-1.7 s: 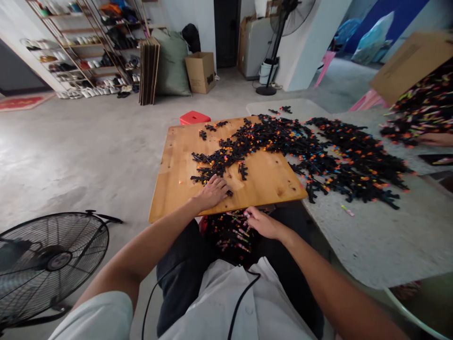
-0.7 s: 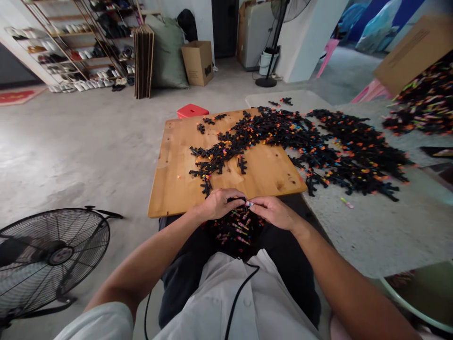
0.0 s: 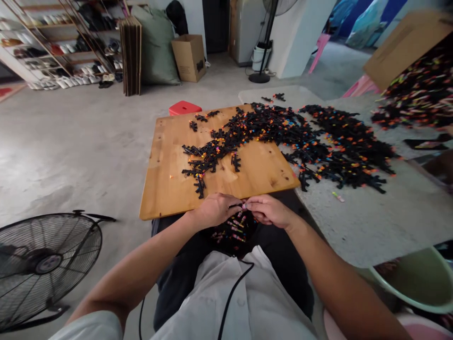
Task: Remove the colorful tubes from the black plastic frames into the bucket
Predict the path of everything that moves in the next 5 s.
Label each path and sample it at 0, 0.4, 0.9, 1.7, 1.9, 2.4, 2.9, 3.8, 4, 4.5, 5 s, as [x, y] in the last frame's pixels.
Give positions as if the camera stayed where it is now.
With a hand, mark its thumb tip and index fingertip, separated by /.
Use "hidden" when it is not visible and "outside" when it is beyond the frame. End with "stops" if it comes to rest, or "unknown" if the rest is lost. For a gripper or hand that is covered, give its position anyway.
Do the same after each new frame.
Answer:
yellow and pink tube: [338, 196] [321, 193] [304, 190] [245, 203] [247, 206] [248, 207] [249, 208] [265, 208] hidden hidden hidden
black plastic frame: [200, 186] [200, 186] [200, 192] [231, 203] [231, 205] [235, 205] [235, 204] [230, 220] hidden hidden hidden
heap of black plastic frames: [251, 127] [251, 127] [251, 127] [251, 127] [251, 127] [251, 127] [251, 127] [251, 127] [251, 127] [251, 127] [291, 137]
heap of black plastic frames: [347, 144] [347, 144] [347, 144] [347, 144] [347, 144] [347, 144] [347, 144] [347, 144] [347, 144] [348, 143] [352, 124]
left hand: [242, 211]/[242, 211] [221, 216]/[224, 215] [199, 195]/[207, 194] [236, 211]/[240, 199] [236, 211]/[243, 198] [244, 211]/[248, 197] [244, 209]/[246, 197] [233, 223]/[235, 221] [222, 232]/[230, 226] [258, 175]/[265, 154] [289, 142]/[294, 125]

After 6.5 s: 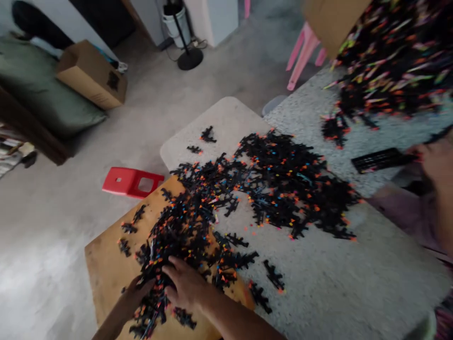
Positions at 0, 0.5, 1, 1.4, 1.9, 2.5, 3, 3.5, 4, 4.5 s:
heap of black plastic frames: [177, 255] [213, 226] [213, 226] [213, 226] [213, 226] [142, 299] [120, 301] [128, 285] [143, 275] [160, 271]
heap of black plastic frames: [297, 184] [294, 184] [278, 190] [247, 210] [243, 231] [231, 221] [231, 221] [231, 221] [233, 208] [235, 223]
left hand: [162, 276]/[157, 273] [252, 160]/[243, 146] [281, 170]/[277, 156] [255, 194]/[250, 175] [209, 222]/[209, 206] [165, 269]/[169, 247] [131, 275]/[139, 252] unknown
right hand: [169, 285]/[166, 266] [339, 182]/[352, 177] [295, 188]/[305, 180] [258, 198]/[267, 189] [214, 223]/[218, 217] [174, 271]/[176, 257] [159, 258]/[160, 248] [161, 221]/[162, 211] [197, 176]/[201, 164] [226, 195]/[227, 184]

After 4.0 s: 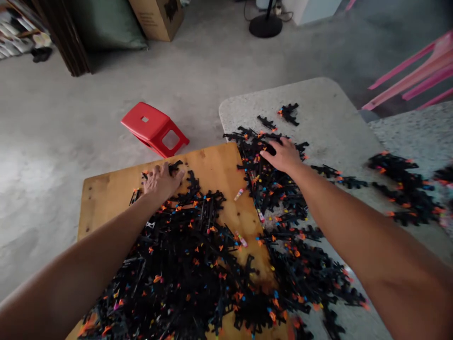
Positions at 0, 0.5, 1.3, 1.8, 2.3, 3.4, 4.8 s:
heap of black plastic frames: [173, 264] [231, 285] [231, 285] [231, 285] [231, 285] [173, 262] [158, 226]
heap of black plastic frames: [287, 212] [292, 234] [314, 265] [336, 283] [352, 304] outside outside
left hand: [186, 171]/[173, 162] [264, 164]/[251, 141] [335, 232]/[325, 204] [350, 265]/[351, 238] [378, 276]/[357, 240] [130, 272]/[121, 262] [247, 255]/[248, 252]
right hand: [261, 153]/[270, 142] [301, 195]/[303, 182] [340, 234]/[349, 223] [376, 271]/[389, 266] [388, 266]/[368, 248] [249, 229]/[244, 219] [336, 283]/[324, 262]

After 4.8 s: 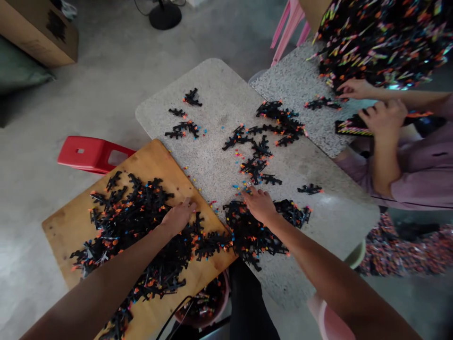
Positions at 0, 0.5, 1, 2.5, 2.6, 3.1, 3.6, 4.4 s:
heap of black plastic frames: [262, 227] [262, 227] [262, 227] [247, 157] [248, 161] [262, 207] [264, 212] [264, 212]
small pink tube: hidden hidden hidden hidden hidden [246, 221] [246, 227] [284, 304]
left hand: [190, 212]/[194, 211] [203, 210]/[208, 208] unknown
right hand: [249, 201]/[243, 193] [251, 205]/[243, 199] [268, 197]/[261, 197] [247, 125]/[246, 118] [246, 136]/[244, 128] [270, 178]/[273, 164] [248, 213]/[252, 211] [284, 292]/[283, 280]

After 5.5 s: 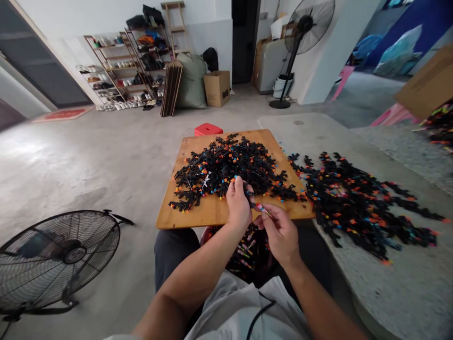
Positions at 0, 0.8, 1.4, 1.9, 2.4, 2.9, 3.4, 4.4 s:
black plastic frame: [247, 194] [250, 198] [248, 198] [236, 203] hidden hidden hidden hidden
small pink tube: [263, 210] [265, 216] [258, 214] [248, 220] hidden hidden hidden hidden
black plastic frame: hidden hidden hidden hidden hidden [326, 193] [317, 190] [337, 191]
small pink tube: hidden hidden hidden hidden hidden [354, 182] [353, 182] [352, 192]
left hand: [240, 174]/[244, 185] [242, 178]/[247, 189] [241, 180]/[245, 191] [229, 189]/[233, 198] [238, 236]/[238, 232] [324, 198]/[325, 194] [325, 185]/[313, 190] [346, 192]/[341, 198]
right hand: [263, 215]/[261, 206] [265, 220]/[262, 211] [263, 225]/[255, 213] [244, 235]/[238, 222] [343, 188]/[343, 191] [351, 191]/[346, 187] [351, 184]/[349, 185] [355, 191]/[352, 191]

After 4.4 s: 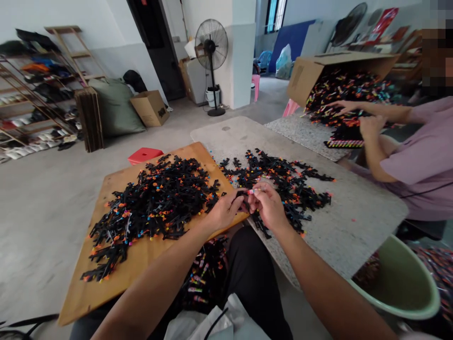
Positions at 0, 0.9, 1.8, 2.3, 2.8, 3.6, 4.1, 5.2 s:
black plastic frame: [242, 195] [236, 204] [241, 208] hidden hidden hidden hidden hidden
black plastic frame: hidden hidden hidden [247, 178] [232, 174] [232, 172] [231, 173] [227, 172]
small pink tube: hidden hidden hidden [265, 185] [252, 180] [248, 190] [246, 190] [242, 189]
left hand: [245, 196]/[249, 199] [243, 208]/[244, 214] [243, 207]/[246, 210] [246, 184]/[247, 180] [239, 169]/[236, 172] [242, 173]/[238, 177] [237, 173]/[236, 179] [233, 173]/[233, 177]
right hand: [254, 191]/[254, 190] [245, 199]/[245, 200] [267, 186]/[265, 188] [264, 187]/[267, 189] [253, 183]/[251, 181] [250, 191]/[245, 197] [247, 191]/[242, 197] [243, 190]/[239, 198]

